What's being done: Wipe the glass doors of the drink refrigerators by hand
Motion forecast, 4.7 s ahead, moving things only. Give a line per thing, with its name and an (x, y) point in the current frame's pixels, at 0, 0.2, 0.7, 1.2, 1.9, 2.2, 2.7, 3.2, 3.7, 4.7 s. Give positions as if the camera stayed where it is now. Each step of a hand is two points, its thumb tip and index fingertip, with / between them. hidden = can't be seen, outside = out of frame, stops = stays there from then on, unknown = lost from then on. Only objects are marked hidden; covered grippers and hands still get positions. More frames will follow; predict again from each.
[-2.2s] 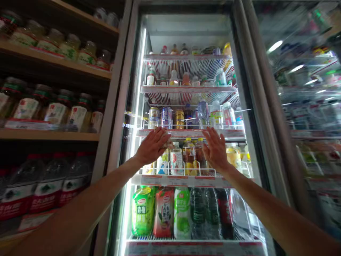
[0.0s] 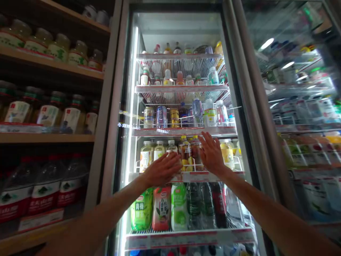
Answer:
small crumpled wiping cloth: hidden (155, 154) hidden hidden (211, 167) (188, 177) (186, 178) (181, 171) (185, 144) (182, 133)
left hand: (170, 166)/(179, 156) (154, 163)/(157, 149) (153, 190)/(164, 182) (180, 171)/(181, 155) (155, 186)/(147, 166) (154, 185)/(147, 166) (153, 185)/(147, 166) (152, 177)/(146, 160) (150, 161)/(141, 146) (132, 169)/(128, 153)
right hand: (201, 148)/(197, 136) (197, 149)/(193, 137) (203, 154)/(199, 142) (180, 175)/(175, 158) (215, 165)/(219, 151) (192, 174)/(188, 162) (189, 175)/(184, 162) (183, 164)/(179, 152) (186, 142)/(185, 128) (183, 128)/(186, 115)

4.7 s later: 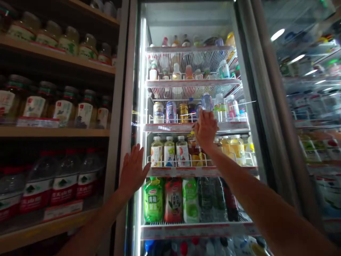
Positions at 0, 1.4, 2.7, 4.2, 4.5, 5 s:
small crumpled wiping cloth: (196, 128) (185, 197) (232, 207) (182, 238) (250, 213) (266, 211)
left hand: (147, 162)/(142, 147) (173, 196)/(170, 180) (181, 219)/(176, 201) (170, 237)/(167, 218) (176, 233)/(173, 213) unknown
right hand: (197, 123)/(199, 110) (185, 192)/(182, 177) (233, 203)/(234, 186) (183, 228)/(178, 211) (250, 208)/(258, 193) (265, 204)/(272, 189)

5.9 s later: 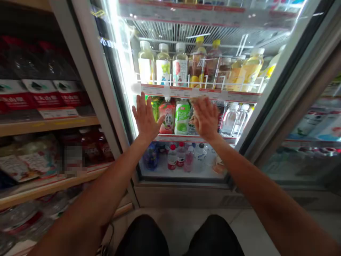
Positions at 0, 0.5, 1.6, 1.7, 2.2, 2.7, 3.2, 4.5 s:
small crumpled wiping cloth: (195, 117) (180, 106) (190, 82) (224, 73) (198, 65) (199, 50) (200, 33) hidden
left hand: (165, 114)/(150, 95) (154, 105)/(136, 87) (155, 86)/(138, 62) (154, 85)/(137, 60) (146, 76)/(129, 51) (165, 50)/(150, 21) (151, 32)/(130, 5) (98, 65)/(74, 34)
right hand: (196, 116)/(194, 102) (184, 105)/(178, 88) (193, 80)/(191, 59) (226, 69)/(236, 44) (200, 63)/(200, 39) (205, 49)/(202, 19) (204, 20)/outside (133, 79)/(116, 65)

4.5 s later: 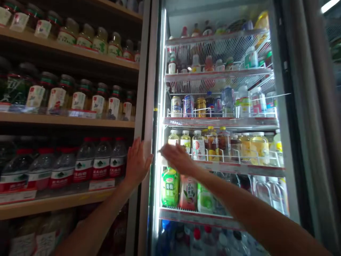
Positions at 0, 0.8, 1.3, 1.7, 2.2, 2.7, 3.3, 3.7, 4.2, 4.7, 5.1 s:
small crumpled wiping cloth: hidden hidden (219, 200) (229, 175) (238, 176) (247, 198) (234, 216) (226, 222) (228, 226) (229, 228) (228, 220)
left hand: (151, 154)/(145, 140) (180, 195)/(179, 178) (198, 192)/(194, 174) (207, 185)/(204, 168) (218, 187)/(219, 170) (221, 202)/(224, 186) (217, 222)/(220, 204) (215, 226)/(216, 207) (210, 226)/(209, 206) (206, 224)/(205, 204) (205, 223)/(205, 204)
right hand: (170, 161)/(161, 152) (202, 199)/(190, 188) (224, 200)/(211, 189) (233, 177)/(225, 162) (241, 177)/(234, 162) (249, 196)/(248, 179) (242, 220)/(235, 203) (231, 222)/(224, 204) (232, 227)/(227, 209) (234, 227)/(226, 209) (232, 216)/(230, 200)

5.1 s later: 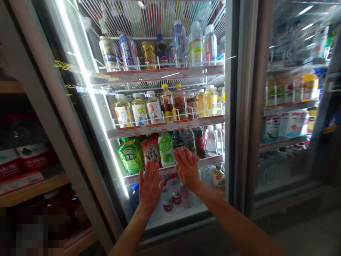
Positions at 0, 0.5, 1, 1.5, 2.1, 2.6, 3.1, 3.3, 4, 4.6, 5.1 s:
small crumpled wiping cloth: (178, 168) (175, 166) (170, 160) (176, 153) (211, 126) (215, 116) (174, 112) (173, 112) (124, 119) (130, 123) (144, 132)
left hand: (162, 176)/(159, 163) (161, 174)/(157, 160) (158, 167)/(149, 153) (157, 161)/(146, 147) (158, 147)/(144, 130) (154, 142)/(139, 124) (180, 135)/(178, 119) (179, 128)/(179, 117) (123, 125)/(114, 110) (130, 123)/(128, 109) (140, 137)/(145, 126)
right hand: (182, 164)/(179, 152) (179, 163)/(171, 151) (175, 160)/(168, 149) (183, 149)/(179, 136) (209, 125)/(214, 110) (213, 115)/(219, 99) (179, 130)/(180, 111) (195, 121)/(198, 104) (197, 121)/(198, 108) stops

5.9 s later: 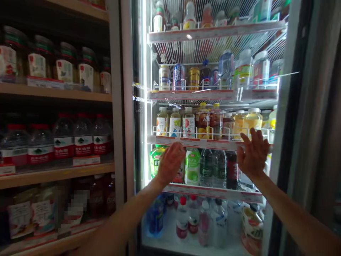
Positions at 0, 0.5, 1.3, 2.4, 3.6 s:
small crumpled wiping cloth: (182, 151) (190, 176) hidden hidden hidden
left hand: (175, 157)/(184, 149) (179, 177)/(189, 172) (189, 142)/(201, 133) (275, 139)/(286, 136) (199, 166)/(211, 166)
right hand: (238, 147)/(241, 134) (237, 147)/(241, 134) (243, 148)/(247, 133) (331, 154)/outside (237, 158)/(237, 143)

